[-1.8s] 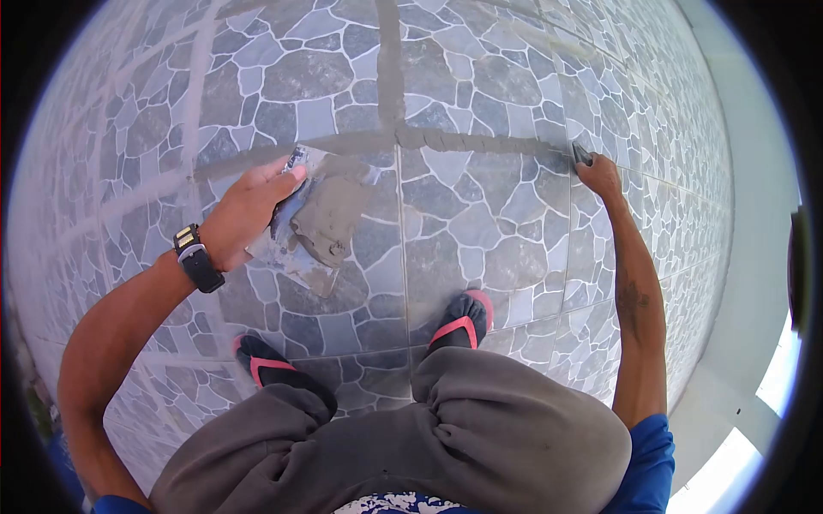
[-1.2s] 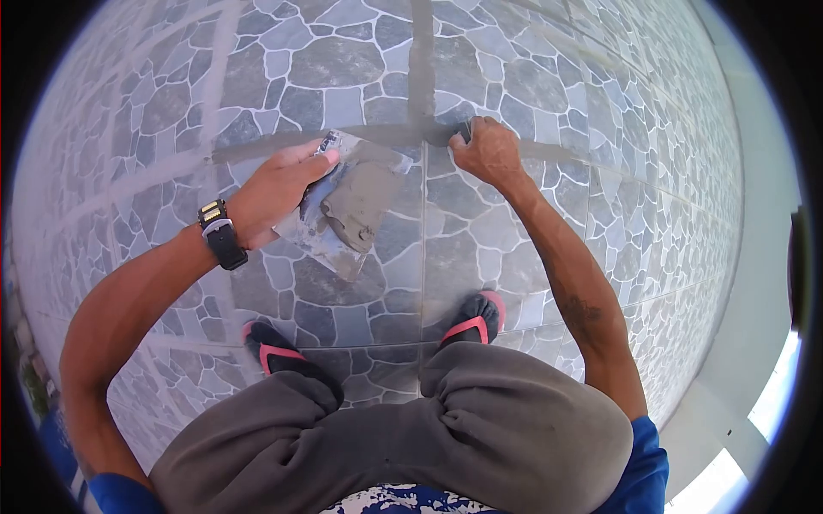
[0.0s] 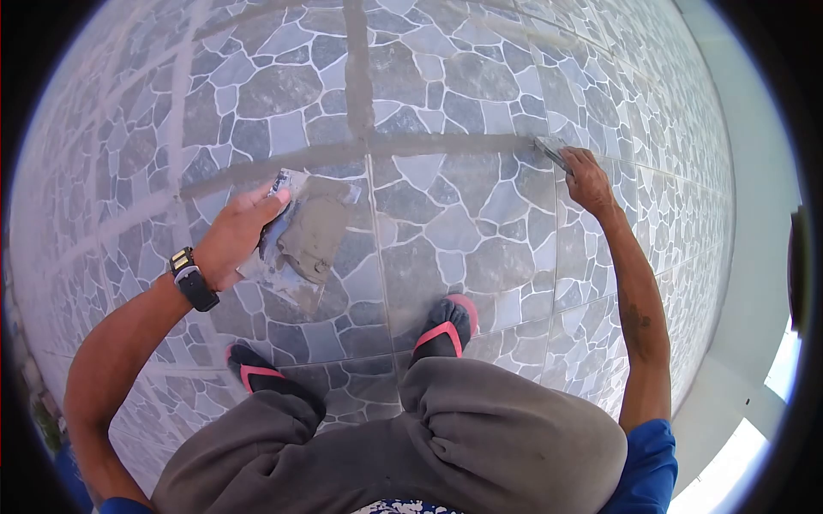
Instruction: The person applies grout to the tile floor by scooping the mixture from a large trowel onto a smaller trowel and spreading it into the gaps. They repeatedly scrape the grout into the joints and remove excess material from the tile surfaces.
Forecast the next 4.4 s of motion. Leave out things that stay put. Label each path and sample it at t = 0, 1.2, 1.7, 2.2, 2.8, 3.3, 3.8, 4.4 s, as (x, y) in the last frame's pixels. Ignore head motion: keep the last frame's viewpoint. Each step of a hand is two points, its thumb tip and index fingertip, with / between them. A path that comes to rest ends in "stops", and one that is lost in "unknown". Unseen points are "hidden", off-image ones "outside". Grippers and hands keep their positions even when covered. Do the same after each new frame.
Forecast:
large square metal trowel: (301, 239) (276, 237) (266, 244) (284, 267) (274, 252) (267, 250) (418, 186) (622, 176)
small dark scraper trowel: (553, 154) (519, 132) (301, 167) (383, 128) (380, 100) (390, 203) (574, 142) (641, 172)
left hand: (287, 189)/(303, 188) (257, 193)/(278, 189) (244, 198)/(268, 195) (262, 224)/(281, 220) (250, 207)/(267, 210) (241, 206)/(261, 202) (396, 137)/(405, 145) (623, 128)/(612, 134)
right hand: (571, 175)/(560, 149) (511, 135)/(523, 136) (293, 184)/(304, 182) (414, 140)/(391, 118) (402, 110)/(394, 95) (408, 204)/(395, 189) (613, 131)/(586, 125) (666, 180)/(640, 154)

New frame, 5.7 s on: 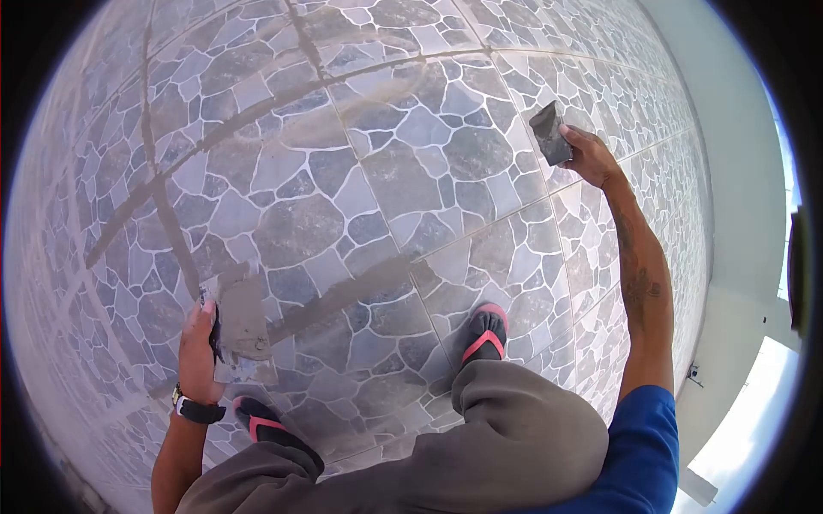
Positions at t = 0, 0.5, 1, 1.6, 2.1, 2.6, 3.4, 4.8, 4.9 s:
large square metal trowel: (242, 324) (320, 334) (328, 337) (333, 345) (338, 346) (334, 352) (322, 342) (325, 381) (322, 383)
small dark scraper trowel: (552, 134) (515, 66) (514, 57) (521, 79) (527, 97) (529, 117) (506, 72) (540, 134) (545, 132)
left hand: (206, 303)/(224, 290) (283, 318)/(293, 302) (291, 321)/(297, 308) (292, 327)/(297, 311) (297, 329)/(303, 311) (292, 339)/(302, 320) (282, 325)/(293, 313) (286, 370)/(293, 346) (283, 375)/(291, 350)
right hand: (562, 135)/(553, 133) (530, 77)/(511, 53) (536, 65)/(509, 51) (543, 83)/(517, 69) (549, 103)/(523, 89) (547, 126)/(526, 109) (517, 78)/(509, 66) (557, 143)/(540, 124) (564, 140)/(544, 124)

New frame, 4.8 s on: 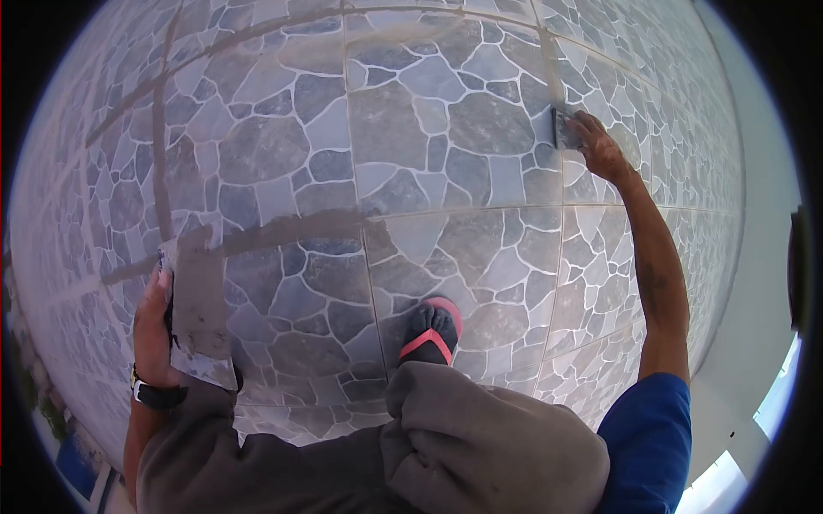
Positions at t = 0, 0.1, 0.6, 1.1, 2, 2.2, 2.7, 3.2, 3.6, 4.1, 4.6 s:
large square metal trowel: (198, 303) (196, 305) (201, 300) (206, 303) (201, 314) (199, 316) (202, 294) (220, 299) (224, 301) (231, 296) (218, 312)
small dark scraper trowel: (567, 130) (574, 131) (584, 150) (572, 184) (588, 179) (575, 99) (565, 148) (583, 220) (565, 233) (552, 199) (497, 215)
left hand: (157, 271)/(183, 255) (156, 277)/(183, 260) (161, 269)/(186, 252) (167, 275)/(191, 257) (159, 281)/(182, 272) (155, 283)/(182, 276) (164, 262)/(189, 250) (183, 266)/(210, 252) (183, 264)/(209, 247) (194, 261)/(222, 247) (178, 285)/(204, 269)
right hand: (586, 147)/(570, 118) (594, 148)/(575, 120) (607, 166)/(587, 141) (598, 199)/(576, 173) (601, 201)/(593, 167) (580, 113)/(578, 90) (573, 160)/(568, 142) (590, 228)/(588, 216) (569, 250)/(571, 225) (547, 205)/(552, 200) (530, 209)/(500, 203)

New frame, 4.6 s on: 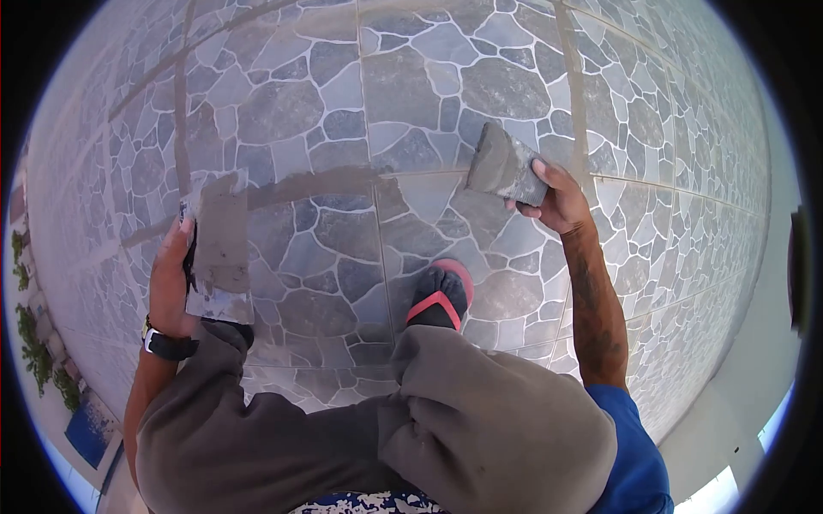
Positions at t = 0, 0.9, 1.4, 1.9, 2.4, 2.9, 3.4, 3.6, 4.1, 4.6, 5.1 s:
large square metal trowel: (219, 248) (221, 218) (197, 226) (210, 222) (218, 227) (216, 240) (216, 230) (227, 225) (200, 222) (159, 214) (229, 227)
small dark scraper trowel: (505, 168) (264, 212) (286, 175) (314, 173) (283, 209) (279, 223) (306, 179) (279, 178) (323, 184) (246, 250) (266, 249)
left hand: (183, 219)/(210, 208) (183, 205)/(210, 179) (163, 221)/(180, 187) (178, 217)/(193, 192) (185, 219)/(199, 196) (187, 231)/(199, 212) (183, 222)/(199, 201) (194, 219)/(212, 200) (164, 218)/(182, 201) (151, 253)/(145, 224) (218, 255)/(202, 232)
right hand: (538, 162)/(509, 158) (316, 226)/(242, 204) (336, 198)/(269, 169) (341, 200)/(308, 173) (328, 219)/(267, 199) (319, 231)/(267, 210) (328, 205)/(311, 183) (295, 225)/(282, 174) (343, 218)/(326, 177) (262, 266)/(252, 227) (272, 249)/(256, 214)

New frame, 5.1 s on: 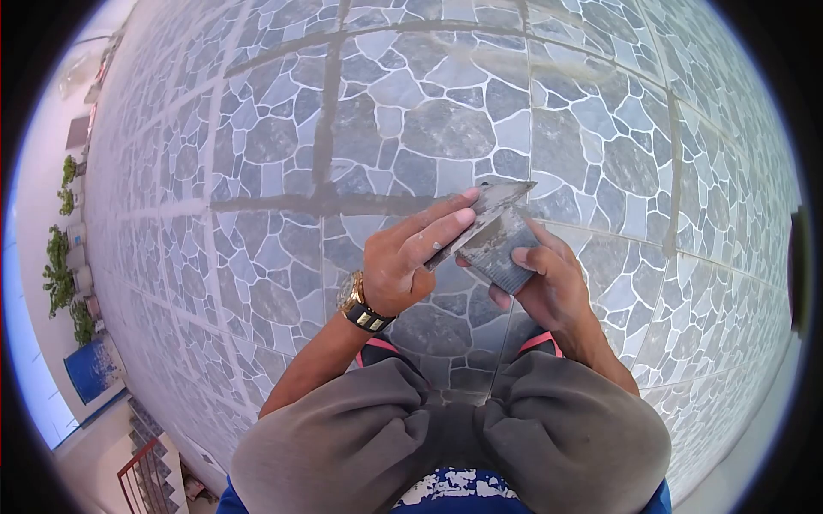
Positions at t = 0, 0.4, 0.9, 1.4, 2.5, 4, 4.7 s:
large square metal trowel: (482, 216) (493, 227) (480, 218) (475, 216) (441, 222) (427, 226) (431, 225)
small dark scraper trowel: (503, 252) (510, 261) (516, 253) (525, 249) (479, 215) (523, 230) (509, 243)
left hand: (431, 242)/(469, 209) (437, 247)/(482, 221) (424, 242)/(468, 213) (418, 244)/(457, 214) (423, 229)/(420, 193) (395, 206)/(404, 183) (401, 207)/(411, 183)
right hand: (525, 252)/(489, 215) (530, 254)/(492, 215) (542, 257)/(499, 211) (555, 259)/(508, 211) (511, 256)/(485, 204) (566, 237)/(538, 221) (522, 260)/(519, 236)

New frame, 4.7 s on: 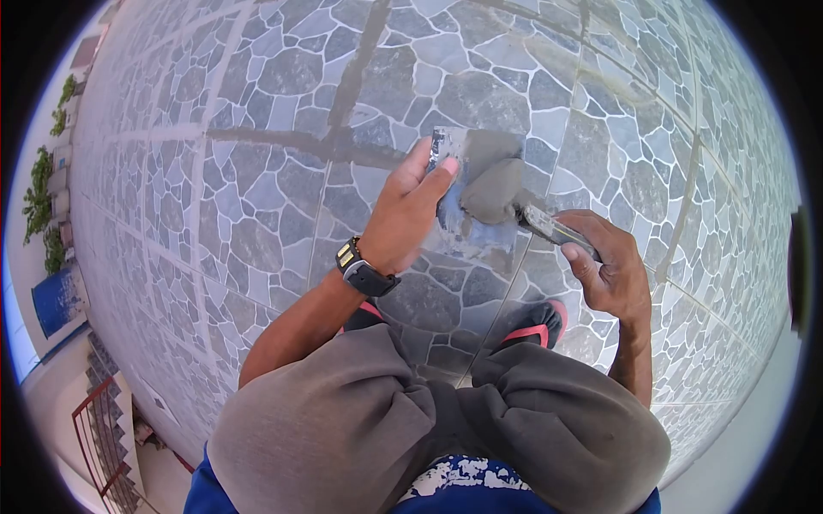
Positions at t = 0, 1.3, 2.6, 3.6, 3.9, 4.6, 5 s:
large square metal trowel: (476, 190) (465, 172) (467, 185) (440, 215) (416, 218) (392, 219) (391, 217)
small dark scraper trowel: (553, 229) (564, 208) (536, 194) (610, 132) (608, 94) (587, 58) (585, 70)
left hand: (452, 163)/(462, 141) (436, 143)/(450, 123) (437, 160)/(441, 137) (417, 184)/(427, 167) (390, 191)/(400, 178) (367, 195)/(379, 185) (364, 193)/(377, 182)
right hand: (564, 249)/(563, 224) (618, 211)/(567, 197) (570, 246)/(544, 192) (644, 119)/(605, 123) (620, 109)/(609, 86) (602, 75)/(585, 46) (600, 89)/(582, 61)

